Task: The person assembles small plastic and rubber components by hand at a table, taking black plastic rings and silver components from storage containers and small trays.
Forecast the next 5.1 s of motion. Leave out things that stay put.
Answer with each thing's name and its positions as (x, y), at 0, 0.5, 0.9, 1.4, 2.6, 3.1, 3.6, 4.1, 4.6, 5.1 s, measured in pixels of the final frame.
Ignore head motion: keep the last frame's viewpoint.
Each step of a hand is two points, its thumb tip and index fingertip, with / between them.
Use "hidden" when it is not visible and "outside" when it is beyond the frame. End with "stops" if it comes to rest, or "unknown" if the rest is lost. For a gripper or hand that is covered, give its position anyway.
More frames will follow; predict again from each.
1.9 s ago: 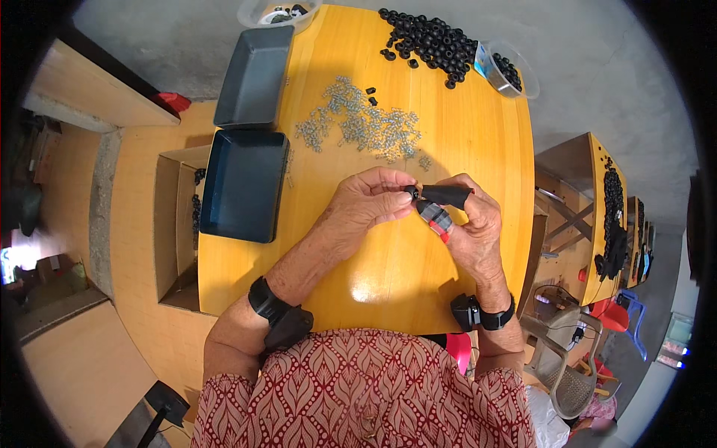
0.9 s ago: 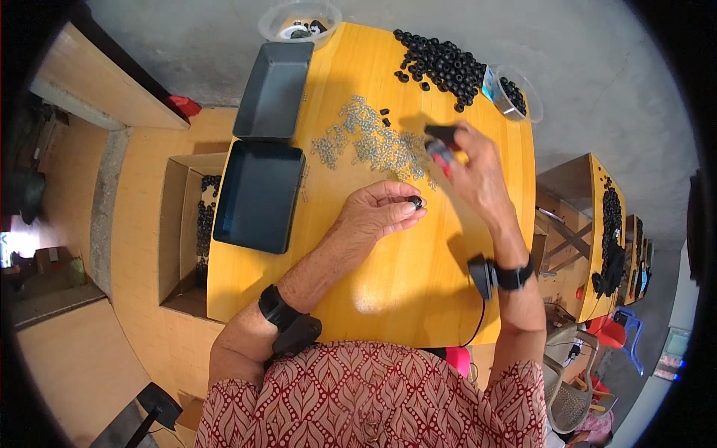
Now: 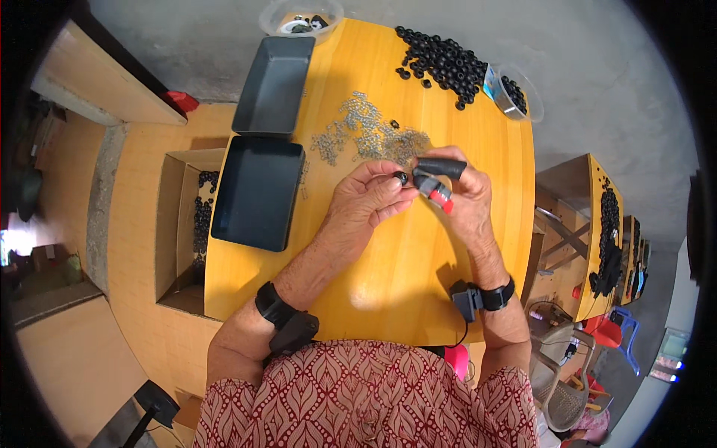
black plastic ring: (400, 177) (400, 181) (402, 184) (409, 189) (417, 200) (421, 204) (422, 207) (419, 207) stops
small black plastic insert: (400, 144) (411, 193) (414, 195) (422, 200) (427, 212) (439, 210) (434, 210) hidden hidden hidden
left hand: (395, 184)/(398, 172) (400, 189)/(396, 172) (402, 195)/(398, 175) (406, 199)/(406, 180) (413, 207)/(415, 189) (413, 205)/(420, 192) (417, 210)/(423, 196) (416, 213)/(422, 199) (417, 218)/(423, 208) (415, 217)/(420, 202)
right hand: (419, 184)/(419, 165) (408, 209)/(412, 184) (418, 212)/(422, 191) (426, 215)/(431, 196) (430, 227)/(435, 209) (442, 226)/(451, 208) (448, 226)/(445, 206) (445, 225)/(442, 208) (432, 229)/(429, 211) (429, 228)/(426, 206)

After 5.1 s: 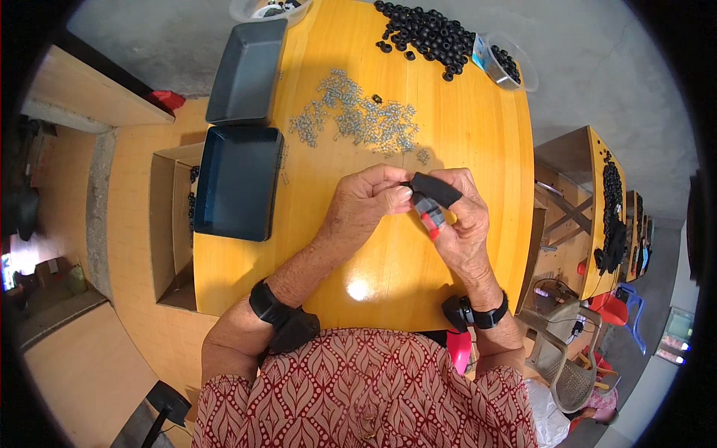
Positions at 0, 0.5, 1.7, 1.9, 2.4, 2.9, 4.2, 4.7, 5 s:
right hand: (421, 206)/(416, 184) (429, 199)/(430, 175) (428, 200)/(427, 176) (426, 201)/(425, 178) (420, 210)/(422, 182) (420, 207)/(426, 197) stops

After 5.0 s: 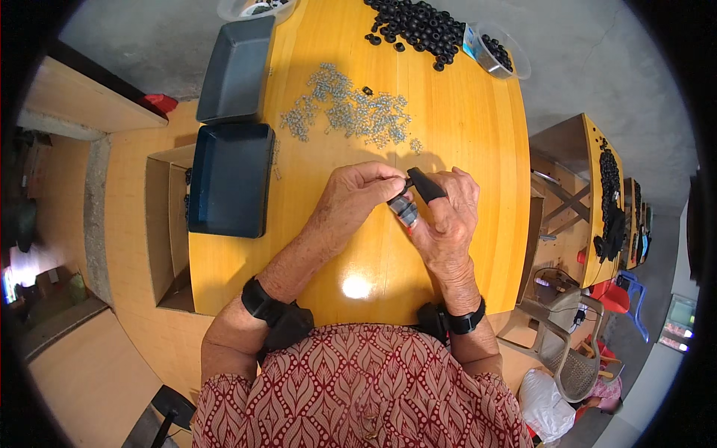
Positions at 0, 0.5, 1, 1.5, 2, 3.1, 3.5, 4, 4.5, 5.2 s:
right hand: (409, 198)/(418, 187) (409, 197)/(418, 174) (406, 200)/(416, 176) (422, 204)/(420, 185) (402, 200)/(412, 173) (409, 197)/(419, 177) (410, 200)/(424, 183) (409, 191)/(421, 191) (403, 199)/(418, 192) (404, 201)/(420, 183)

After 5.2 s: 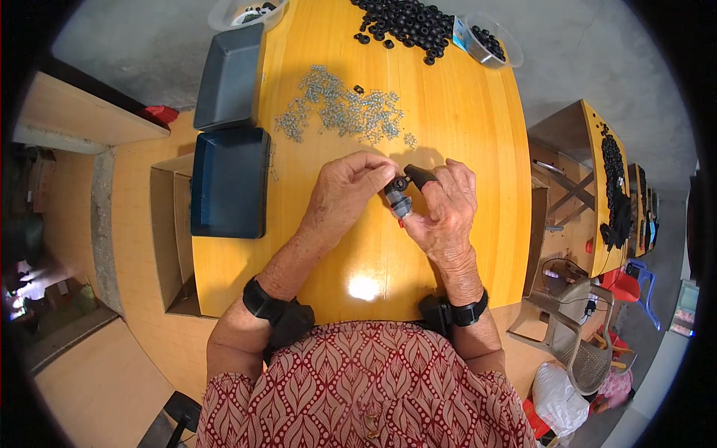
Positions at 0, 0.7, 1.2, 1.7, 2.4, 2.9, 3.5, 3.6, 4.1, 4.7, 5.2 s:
black plastic ring: (400, 183) (405, 183) (398, 187) (398, 185) (390, 192) (398, 189) (409, 185) (414, 184) (429, 194) (478, 203) (474, 212)
small black plastic insert: (406, 179) hidden hidden hidden (396, 186) (404, 183) (415, 179) (419, 179) (435, 193) (485, 201) (470, 205)
left hand: (391, 172)/(395, 168) (394, 184)/(398, 181) (392, 167)/(400, 170) (391, 187)/(388, 189) (384, 157)/(392, 163) (382, 152)/(403, 147) (393, 165)/(400, 169) (401, 173)/(403, 178) (419, 200)/(419, 189) (472, 201)/(475, 198) (462, 212)/(465, 206)
right hand: (402, 196)/(416, 178) (404, 197)/(418, 186) (399, 198)/(417, 190) (397, 202)/(412, 193) (392, 200)/(412, 196) (378, 202)/(396, 202) (405, 188)/(428, 181) (409, 187)/(431, 179) (424, 201)/(452, 194) (470, 206)/(497, 208) (468, 220)/(494, 220)

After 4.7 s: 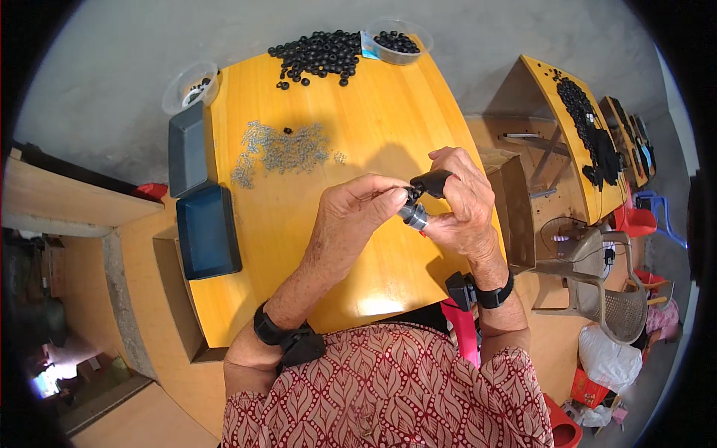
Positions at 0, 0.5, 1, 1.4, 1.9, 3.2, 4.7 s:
black plastic ring: (411, 194) (413, 203) (393, 217) (382, 214) (385, 216) (384, 228) (373, 217)
small black plastic insert: (418, 189) (406, 197) (394, 205) (386, 211) hidden (396, 227) (377, 215)
left hand: (400, 194)/(408, 189) (400, 207)/(406, 201) (385, 221)/(387, 215) (373, 221)/(376, 212) (378, 221)/(382, 212) (377, 232)/(384, 216) (370, 226)/(377, 213)
right hand: (408, 199)/(433, 192) (411, 213)/(433, 204) (393, 231)/(405, 218) (395, 234)/(398, 210) (397, 225)/(396, 207) (406, 236)/(408, 218) (387, 237)/(391, 211)

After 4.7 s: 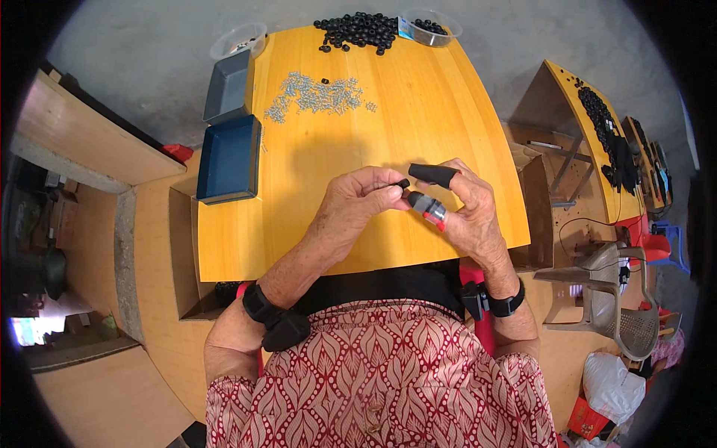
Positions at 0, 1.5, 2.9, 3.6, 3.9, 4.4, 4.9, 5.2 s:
black plastic ring: (402, 185) (403, 191) hidden (393, 214) (402, 206) (415, 194) (399, 192) (402, 207)
small black plastic insert: (407, 183) hidden hidden hidden hidden (423, 186) (402, 191) hidden
left hand: (399, 192)/(407, 183) (396, 190)/(400, 190) (388, 147)/(424, 154) (390, 151)/(429, 164) (400, 167)/(434, 172) (388, 179)/(404, 183) (390, 197)/(397, 193) (397, 208)/(402, 208)
right hand: (415, 206)/(422, 177) (410, 206)/(414, 184) (391, 215)/(406, 205) (397, 220)/(414, 215) (392, 236)/(410, 229) (408, 197)/(421, 170) (417, 210)/(410, 176) (417, 218)/(411, 200)

